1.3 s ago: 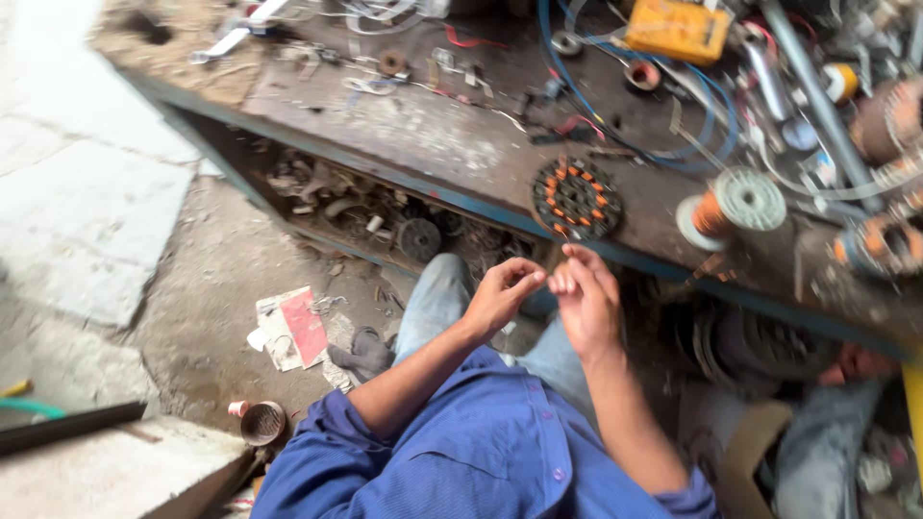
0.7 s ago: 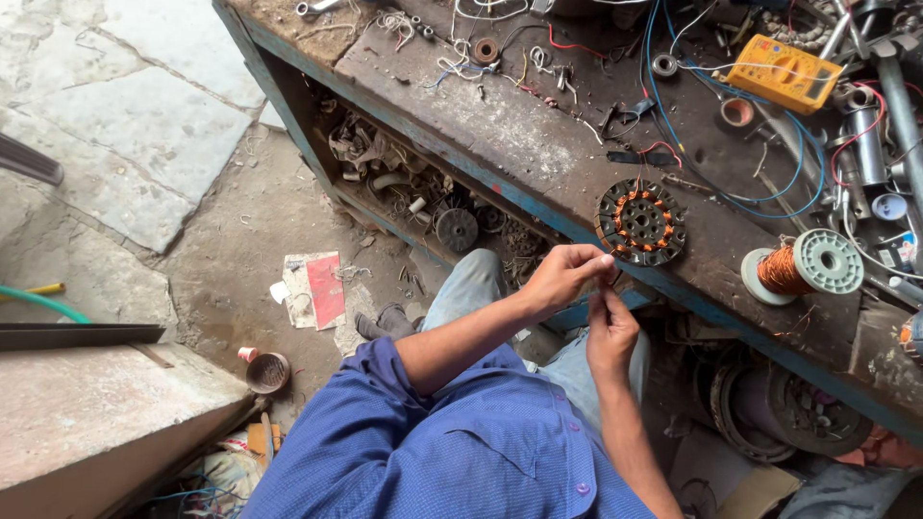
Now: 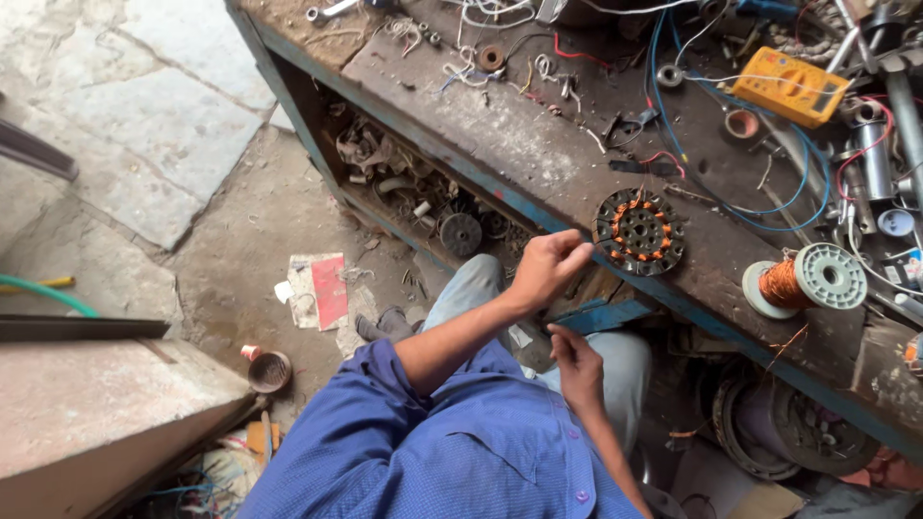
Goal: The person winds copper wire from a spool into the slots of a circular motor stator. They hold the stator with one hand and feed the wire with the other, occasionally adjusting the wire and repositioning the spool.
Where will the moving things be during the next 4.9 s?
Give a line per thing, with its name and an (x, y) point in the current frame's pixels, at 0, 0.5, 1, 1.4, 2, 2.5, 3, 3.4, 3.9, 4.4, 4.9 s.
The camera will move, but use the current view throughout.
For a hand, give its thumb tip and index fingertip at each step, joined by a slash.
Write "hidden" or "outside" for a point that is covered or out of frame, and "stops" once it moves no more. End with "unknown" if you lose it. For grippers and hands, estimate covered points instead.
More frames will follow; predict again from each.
thin copper wire strand: (574, 281) (594, 287) (598, 291) (610, 288) (595, 265) (588, 265) (585, 260) (553, 277) (621, 299) (631, 284) (631, 279)
left hand: (591, 248)/(568, 261) (585, 286)/(575, 301) (592, 298)/(587, 308) (596, 285)/(594, 289) (597, 262)/(599, 267) (589, 245)/(591, 248) (604, 228)/(599, 228) (561, 251)/(563, 249) (611, 348)/(607, 339) (613, 265)/(632, 227) (623, 264)/(636, 224)
right hand: (556, 340)/(554, 327) (587, 318)/(595, 297) (623, 290)/(614, 273) (643, 303)/(629, 284) (582, 314)/(582, 297) (569, 328)/(565, 319) (552, 339)/(547, 333) (546, 343)/(542, 335) (624, 293)/(613, 284) (634, 297)/(628, 290) (634, 297)/(626, 286)

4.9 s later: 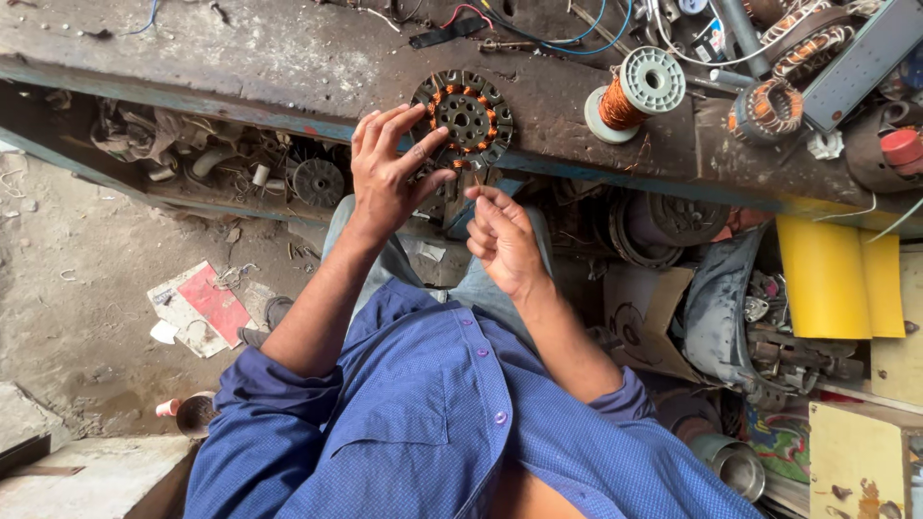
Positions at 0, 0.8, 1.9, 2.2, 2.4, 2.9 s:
thin copper wire strand: (473, 183) (458, 187) (437, 186) (447, 197) (470, 207) (504, 195)
right hand: (485, 200)/(472, 193) (466, 210)/(459, 202) (439, 206)/(428, 199) (451, 214)/(438, 209) (485, 228)/(469, 224) (530, 222)/(507, 219)

